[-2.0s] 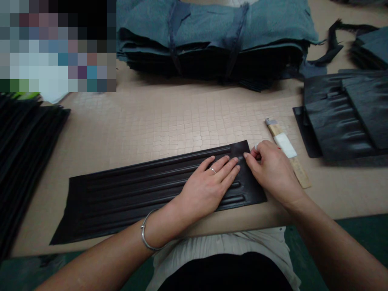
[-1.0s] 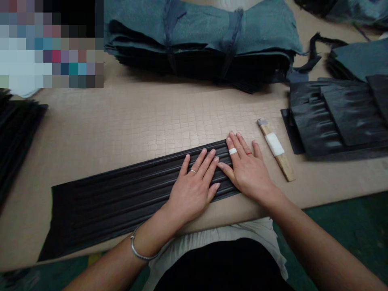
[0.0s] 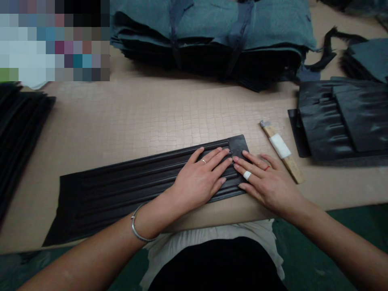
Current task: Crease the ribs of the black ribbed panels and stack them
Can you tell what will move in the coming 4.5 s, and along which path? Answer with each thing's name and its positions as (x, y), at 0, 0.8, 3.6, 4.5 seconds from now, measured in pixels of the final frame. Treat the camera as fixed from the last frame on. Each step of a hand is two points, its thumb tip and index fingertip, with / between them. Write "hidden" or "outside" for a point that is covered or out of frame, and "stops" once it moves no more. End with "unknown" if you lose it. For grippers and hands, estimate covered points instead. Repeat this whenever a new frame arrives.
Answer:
black ribbed panel: (155, 188) (159, 184) (162, 179) (170, 174)
left hand: (225, 179)/(232, 161) (187, 202)/(195, 184) (85, 175)/(80, 155) (81, 176)/(71, 162)
right hand: (243, 183)/(235, 167) (242, 175)/(233, 165) (264, 168)/(258, 150) (260, 162)/(258, 149)

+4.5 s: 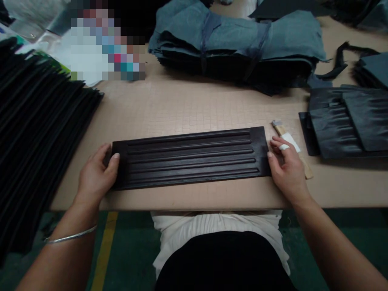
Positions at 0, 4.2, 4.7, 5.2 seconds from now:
black ribbed panel: (370, 120) outside outside (263, 150)
right hand: (271, 154)/(270, 143) outside unknown

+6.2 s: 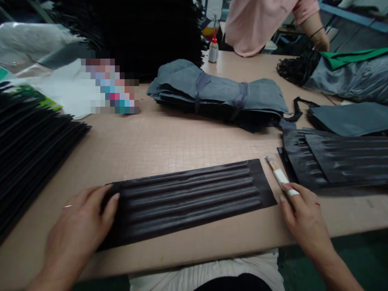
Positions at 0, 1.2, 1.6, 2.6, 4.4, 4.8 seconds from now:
black ribbed panel: hidden (204, 197) (196, 198) (190, 199) (229, 170) (188, 192)
right hand: (280, 197)/(279, 184) (208, 180)/(207, 172) (144, 192)/(139, 189) (181, 179)/(181, 180) (198, 173)/(200, 169) (239, 166)/(236, 166)

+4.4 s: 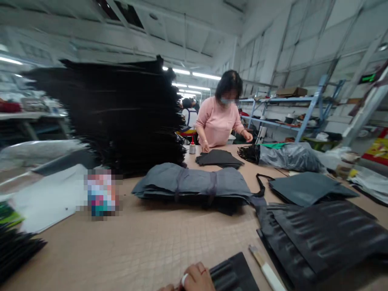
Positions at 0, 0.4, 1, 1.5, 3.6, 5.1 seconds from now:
black ribbed panel: (221, 279) outside outside outside outside outside
right hand: outside/(184, 289) (230, 271)/(225, 272) outside outside outside outside

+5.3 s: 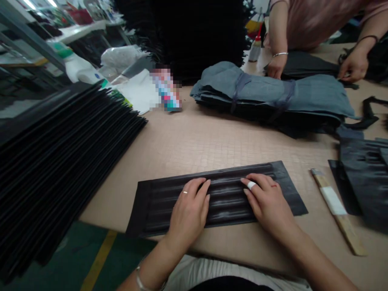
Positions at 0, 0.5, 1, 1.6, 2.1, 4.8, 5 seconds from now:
black ribbed panel: (217, 199) (233, 203) (221, 204) (223, 204) (216, 203) (210, 191) (211, 192)
wooden creasing tool with white tape: (336, 208) (336, 208) (336, 208) (336, 208) (336, 208) (336, 208) (328, 193)
left hand: (206, 197)/(211, 186) (228, 191)/(229, 178) (193, 189)/(197, 179) (166, 189)/(171, 180) (168, 188)/(171, 178) unknown
right hand: (248, 190)/(242, 180) (240, 187)/(242, 178) (217, 185)/(216, 179) (175, 184)/(174, 184) (204, 180)/(204, 181) (282, 204)/(285, 185) (321, 186)/(324, 175)

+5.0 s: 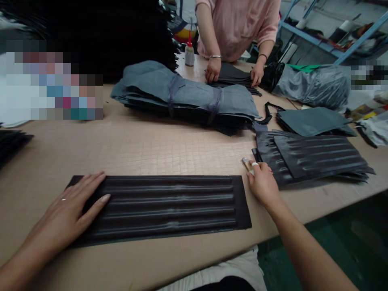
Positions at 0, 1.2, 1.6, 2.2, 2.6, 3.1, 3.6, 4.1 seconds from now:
black ribbed panel: (155, 214) (169, 218) (178, 219) (175, 216) (179, 216) (193, 218) (181, 215) (184, 214)
wooden creasing tool with white tape: (254, 176) (141, 176) (198, 178) (272, 183) (273, 191) (160, 200) (159, 197) (245, 200)
right hand: (249, 172)/(250, 163) (106, 188)/(115, 190) (175, 186)/(164, 187) (250, 183)/(233, 181) (263, 192)/(241, 177) (130, 204)/(116, 192) (128, 204)/(118, 192) (230, 200)/(206, 192)

